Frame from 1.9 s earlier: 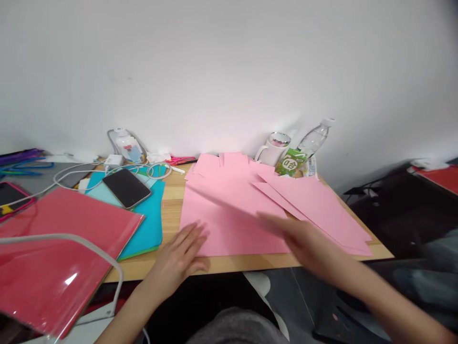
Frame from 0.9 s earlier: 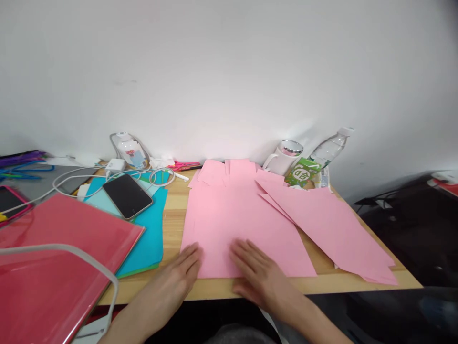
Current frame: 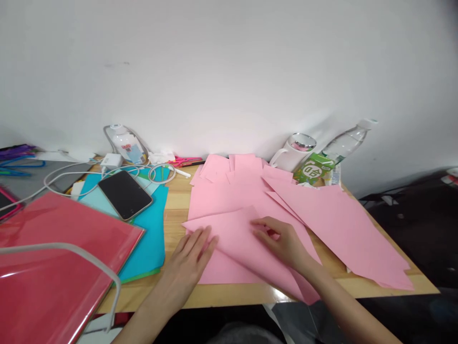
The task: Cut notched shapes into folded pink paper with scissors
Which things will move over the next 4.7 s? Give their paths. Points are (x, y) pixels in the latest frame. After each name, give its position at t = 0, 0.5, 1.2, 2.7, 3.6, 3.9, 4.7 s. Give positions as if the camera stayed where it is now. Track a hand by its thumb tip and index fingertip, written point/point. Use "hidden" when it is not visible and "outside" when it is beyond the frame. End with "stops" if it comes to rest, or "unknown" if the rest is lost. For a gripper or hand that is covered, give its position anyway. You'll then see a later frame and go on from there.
folded pink paper sheet: (250, 244) (255, 240) (262, 253) (260, 223) (261, 216) stops
left hand: (198, 254)/(217, 240) (206, 232)/(233, 216) (219, 246)/(239, 233) (215, 254)/(231, 234) stops
right hand: (257, 231)/(252, 226) (258, 239)/(251, 238) (260, 231)/(256, 228) (276, 232)/(275, 229) (280, 228)/(280, 229) (280, 229)/(280, 229) (282, 229)/(281, 233)

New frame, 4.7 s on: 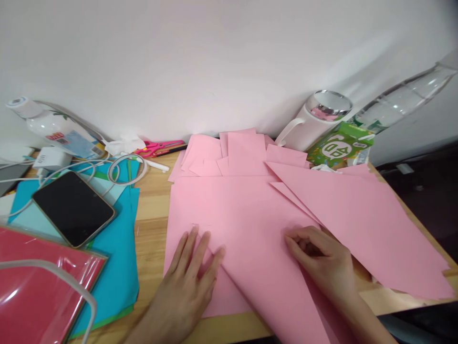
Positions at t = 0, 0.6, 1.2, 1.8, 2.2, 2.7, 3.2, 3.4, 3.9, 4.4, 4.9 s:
folded pink paper sheet: (277, 282) (277, 281) (278, 281) (278, 282) (279, 282) (280, 282) (287, 287) (294, 297) (300, 318) (299, 323) (300, 316)
left hand: (205, 274)/(224, 251) (210, 276)/(224, 251) (212, 276)/(224, 252) (209, 271)/(224, 251) (210, 271)/(225, 251) (211, 272)/(226, 251) (228, 281)/(226, 249) (226, 282)/(227, 249) (218, 277)/(225, 249) (220, 267)/(208, 245) (203, 243)/(201, 234)
right hand: (290, 239)/(289, 244) (290, 239)/(289, 242) (289, 238)/(288, 241) (290, 238)/(293, 226) (292, 237)/(295, 232) (294, 237)/(290, 236) (292, 245)/(278, 239) (288, 250)/(282, 253) (258, 267)/(278, 260) (258, 267)/(278, 264) (270, 260)/(278, 262)

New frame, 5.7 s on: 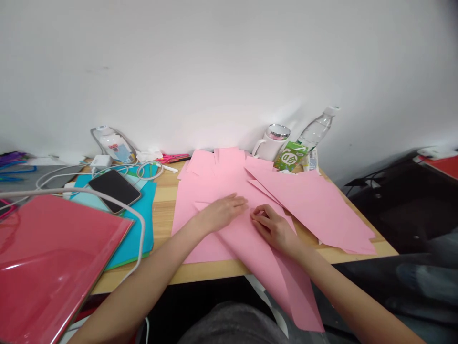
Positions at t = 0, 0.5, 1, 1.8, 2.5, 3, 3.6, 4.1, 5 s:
folded pink paper sheet: (266, 251) (265, 254) (262, 254) (250, 243) (248, 245) (249, 244) (249, 242) (246, 239) (236, 238)
left hand: (237, 211)/(245, 210) (246, 260)/(254, 229) (250, 277)/(251, 244) (244, 293)/(249, 244) (248, 281)/(258, 263) (270, 332)/(281, 318) (203, 215)/(197, 199) (181, 197)/(179, 187) (158, 208)/(156, 198)
right hand: (257, 222)/(253, 225) (257, 222)/(253, 225) (254, 220)/(250, 222) (244, 210)/(242, 215) (244, 211)/(242, 216) (244, 212)/(243, 217) (245, 211)/(242, 216) (244, 212)/(241, 216) (252, 278)/(239, 247)

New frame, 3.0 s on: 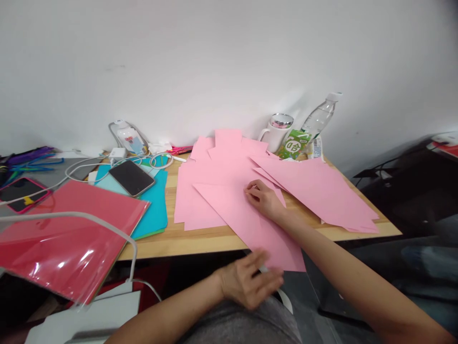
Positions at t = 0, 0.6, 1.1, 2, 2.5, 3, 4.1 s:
folded pink paper sheet: (253, 221) (252, 218) (250, 215) (240, 210) hidden hidden (302, 193)
stack of green and pink paper: (200, 209) (200, 209) (200, 209) (200, 209) (200, 209) (200, 209) (205, 184)
left hand: (271, 293)/(281, 283) (209, 198)/(204, 185) (189, 183)/(187, 175) (170, 189)/(167, 182) (161, 185)/(159, 179) (165, 182)/(162, 177) (168, 183)/(165, 180)
right hand: (248, 194)/(247, 200) (249, 194)/(246, 198) (248, 194)/(245, 199) (255, 249)/(243, 219) unknown

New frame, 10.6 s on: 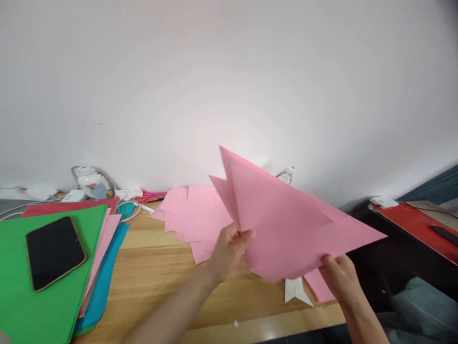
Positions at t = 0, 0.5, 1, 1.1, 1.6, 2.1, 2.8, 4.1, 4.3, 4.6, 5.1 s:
stack of folded pink papers: (286, 222) (188, 196) (219, 207) (223, 208) (205, 206) (203, 211) (207, 214) (193, 244) (193, 245) (193, 246) (196, 249)
white origami star: (296, 290) (296, 290) (296, 290) (296, 290) (296, 290) (296, 290) (296, 290) (288, 282) (292, 278) (284, 268) (289, 254)
left hand: (259, 230)/(254, 241) (169, 205)/(171, 195) (149, 227)/(146, 214) (157, 240)/(159, 223) (134, 216)/(128, 209) (153, 214)/(153, 215) (180, 227)/(184, 222) (161, 227)/(158, 224) unknown
right hand: (318, 247)/(311, 251) (265, 247)/(252, 231) (237, 231)/(241, 232) (241, 226)/(245, 227) (219, 234)/(224, 232) (214, 249)/(217, 244) (206, 253)/(207, 253) (275, 275)/(279, 270) (288, 273)/(292, 268) (279, 263)/(286, 258) (259, 240)/(255, 233)

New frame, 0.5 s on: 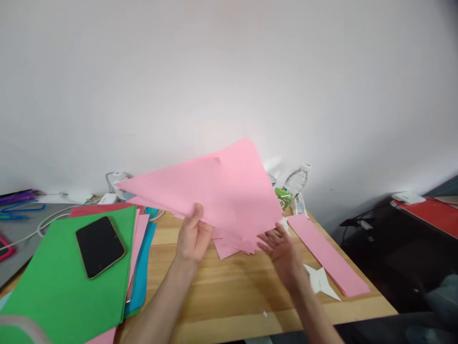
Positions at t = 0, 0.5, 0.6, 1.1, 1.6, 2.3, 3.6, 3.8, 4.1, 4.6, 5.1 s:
stack of folded pink papers: (218, 191) (243, 202) (245, 203) (229, 202) (226, 208) (229, 211) (216, 239) (217, 240) (217, 241) (220, 244) (220, 244)
white origami star: (320, 281) (320, 281) (320, 281) (320, 281) (320, 281) (320, 281) (313, 275) (315, 273) (306, 263) (310, 249) hidden
left hand: (200, 200)/(201, 192) (183, 220)/(178, 210) (189, 232)/(188, 218) (168, 211)/(161, 206) (181, 211)/(180, 212) (205, 223)/(207, 218) (186, 223)/(183, 221) unknown
right hand: (290, 237)/(274, 224) (260, 225)/(263, 226) (263, 221)/(266, 222) (243, 229)/(246, 227) (239, 242)/(241, 239) (231, 245)/(232, 247) (299, 268)/(302, 264) (311, 267)/(314, 263) (301, 259)/(307, 254) (278, 236)/(273, 230) (276, 235)/(275, 222)

